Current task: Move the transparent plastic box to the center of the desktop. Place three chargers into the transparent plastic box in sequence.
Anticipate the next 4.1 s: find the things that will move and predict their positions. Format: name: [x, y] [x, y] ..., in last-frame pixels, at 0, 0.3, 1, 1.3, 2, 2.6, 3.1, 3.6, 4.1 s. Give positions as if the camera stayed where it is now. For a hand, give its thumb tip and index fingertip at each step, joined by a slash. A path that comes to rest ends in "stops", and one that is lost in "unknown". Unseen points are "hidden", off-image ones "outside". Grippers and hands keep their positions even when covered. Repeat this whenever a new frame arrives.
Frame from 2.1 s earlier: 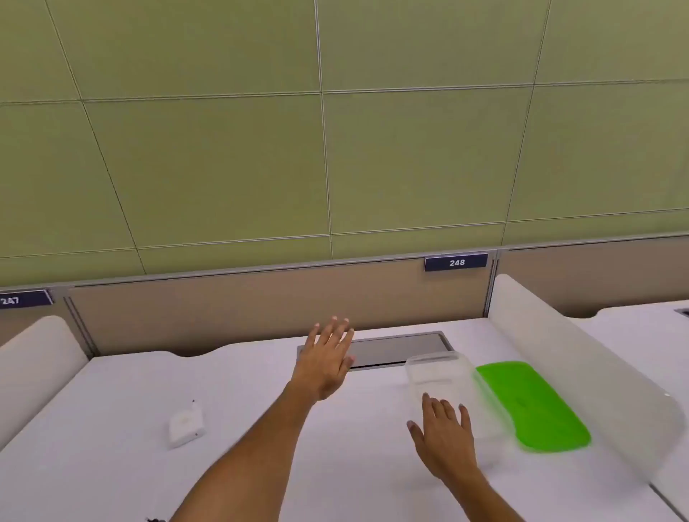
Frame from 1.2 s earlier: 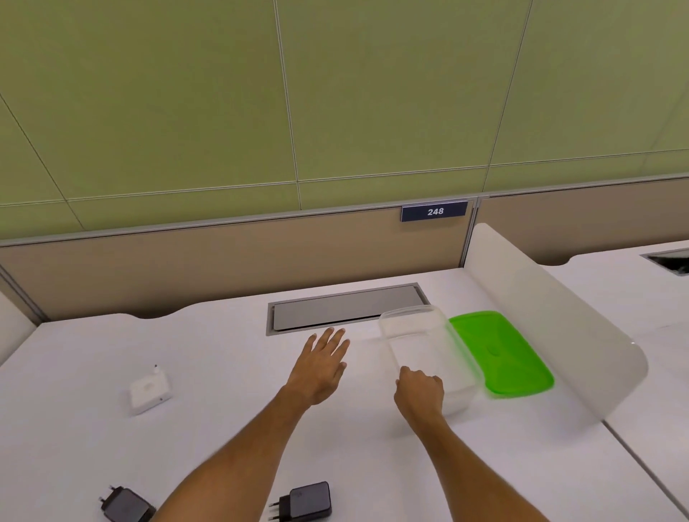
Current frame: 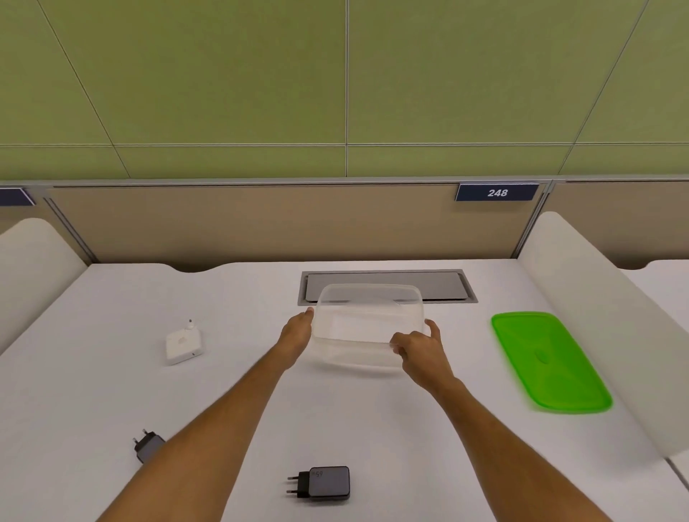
dark gray charger: [325, 483] [325, 483] [325, 483] [325, 483] [325, 483] [316, 482] [324, 367] [341, 313] [337, 332]
left hand: [308, 309]/[309, 319] [302, 314]/[311, 329] [305, 327]/[315, 336] [293, 369]/[293, 358] [286, 421]/[277, 392] stops
right hand: [412, 349]/[397, 349] [411, 349]/[394, 350] [398, 352]/[392, 342] [378, 366]/[377, 339] [312, 481]/[318, 435] [316, 494]/[318, 467] [317, 381]/[328, 369] [337, 319]/[348, 313] [336, 340]/[343, 327]

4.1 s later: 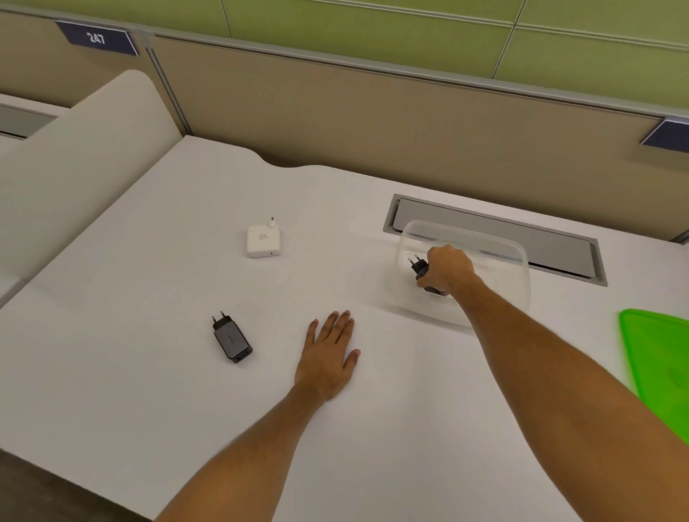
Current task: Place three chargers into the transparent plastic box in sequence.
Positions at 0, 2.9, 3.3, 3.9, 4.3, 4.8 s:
dark gray charger: [231, 339] [281, 289] [400, 236] [480, 283] [475, 293] [470, 294]
right hand: [423, 282]/[434, 270] [290, 301]/[301, 295] [403, 254]/[416, 253] [472, 289]/[491, 285] [472, 302]/[487, 296] [470, 290]/[488, 282]

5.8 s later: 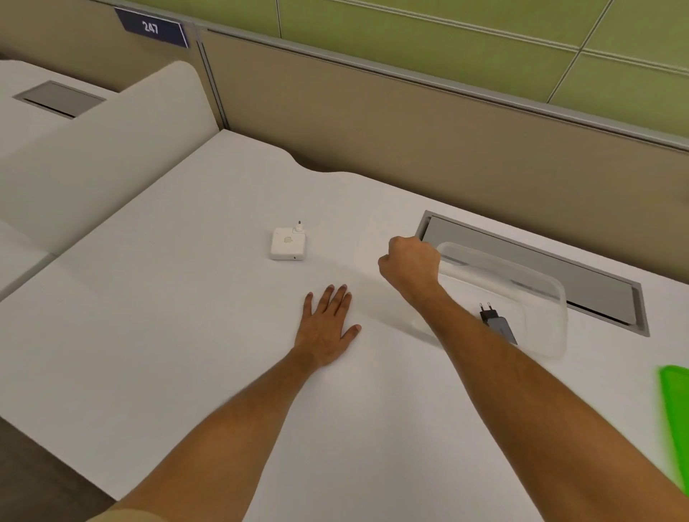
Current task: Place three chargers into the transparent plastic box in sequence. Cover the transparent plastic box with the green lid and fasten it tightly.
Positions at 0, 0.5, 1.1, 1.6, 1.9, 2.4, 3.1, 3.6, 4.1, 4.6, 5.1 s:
white square charger: [287, 243] [287, 243] [287, 243] [283, 243] [288, 246] [313, 220] [441, 237] [476, 286] [463, 290] [465, 294] [466, 296]
right hand: [397, 260]/[401, 266] [329, 258]/[338, 251] [286, 264]/[290, 228] [289, 257]/[288, 226] [296, 260]/[296, 231] [315, 241]/[319, 201] [435, 259]/[461, 226] [472, 309]/[483, 271] [454, 308]/[465, 278] [481, 292]/[488, 271] [566, 339]/[575, 321]

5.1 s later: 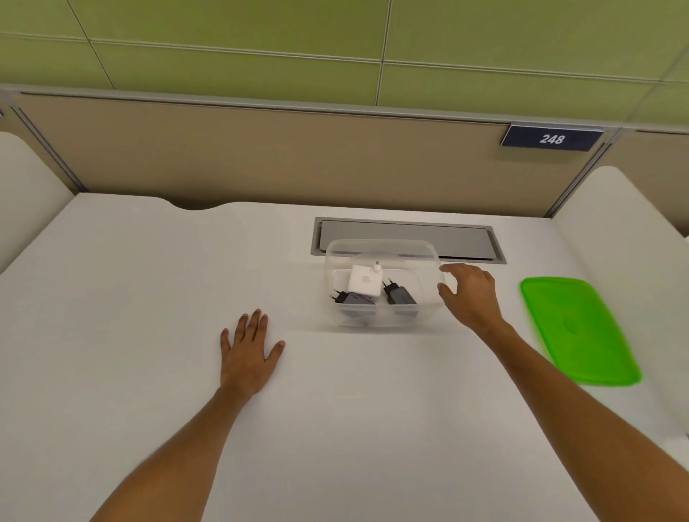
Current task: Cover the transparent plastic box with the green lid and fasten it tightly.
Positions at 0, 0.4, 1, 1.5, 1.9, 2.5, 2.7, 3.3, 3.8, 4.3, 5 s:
green plastic lid: [578, 329] [578, 329] [572, 325] [577, 301] [544, 265] [448, 240] [418, 250] [383, 253] [383, 265] [382, 271] [383, 277]
left hand: [277, 341]/[260, 316] [282, 337]/[264, 315] [309, 347]/[290, 325] [305, 331]/[287, 311] [321, 304]/[305, 281] [359, 266]/[339, 244] [354, 263]/[339, 242] [330, 263]/[324, 247] [323, 271]/[322, 255] [322, 274]/[320, 258] [330, 281]/[330, 290]
right hand: [443, 286]/[446, 270] [512, 335]/[517, 319] [565, 378]/[571, 375] [596, 337]/[596, 338] [632, 269]/[626, 267] [567, 194]/[548, 200] [515, 196]/[502, 204] [440, 220]/[447, 207] [427, 241]/[433, 231] [424, 252]/[429, 239] [428, 252]/[441, 265]

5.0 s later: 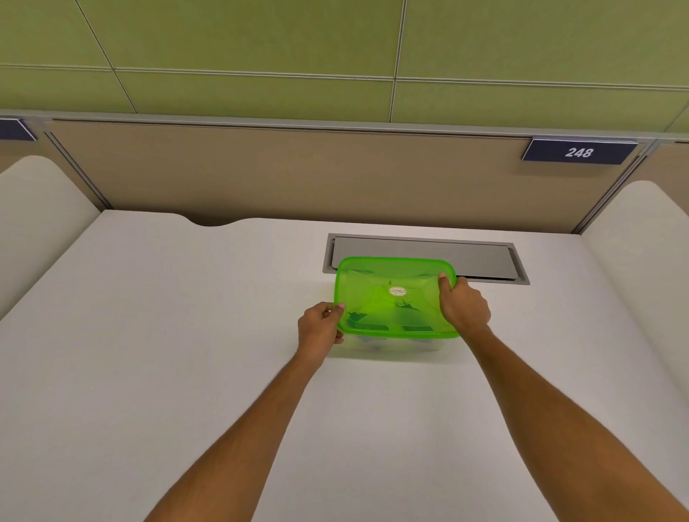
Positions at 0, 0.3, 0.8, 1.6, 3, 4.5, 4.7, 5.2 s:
left hand: [340, 304]/[340, 312] [338, 304]/[338, 319] [343, 280]/[337, 273] [344, 269]/[344, 262] [345, 258]/[345, 272] [372, 290]/[355, 269] stops
right hand: [444, 273]/[459, 287] [444, 276]/[458, 290] [444, 272]/[449, 273] [451, 271]/[439, 269] [447, 257]/[445, 277] [459, 290]/[462, 310] [455, 296]/[459, 328] [465, 309]/[462, 333]

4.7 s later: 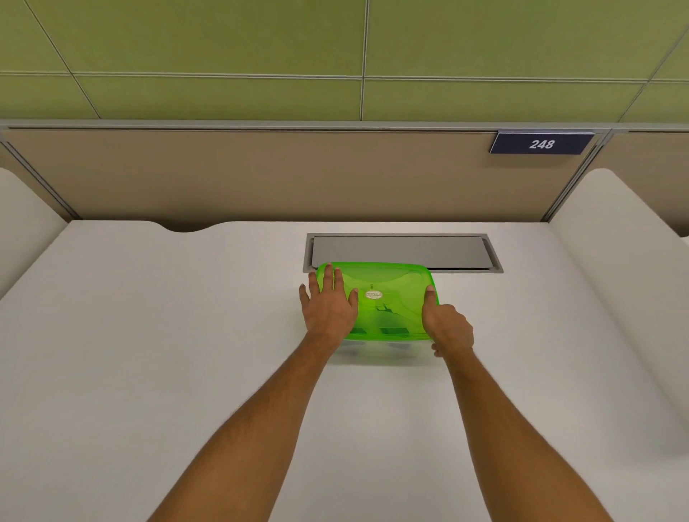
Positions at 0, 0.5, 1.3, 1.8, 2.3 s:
left hand: [353, 288]/[334, 269] [353, 292]/[334, 272] [327, 305]/[311, 315] [325, 312]/[314, 314] [327, 317]/[313, 307]
right hand: [432, 287]/[438, 319] [442, 299]/[440, 323] [432, 325]/[443, 342] [432, 325]/[444, 335] [444, 289]/[439, 322]

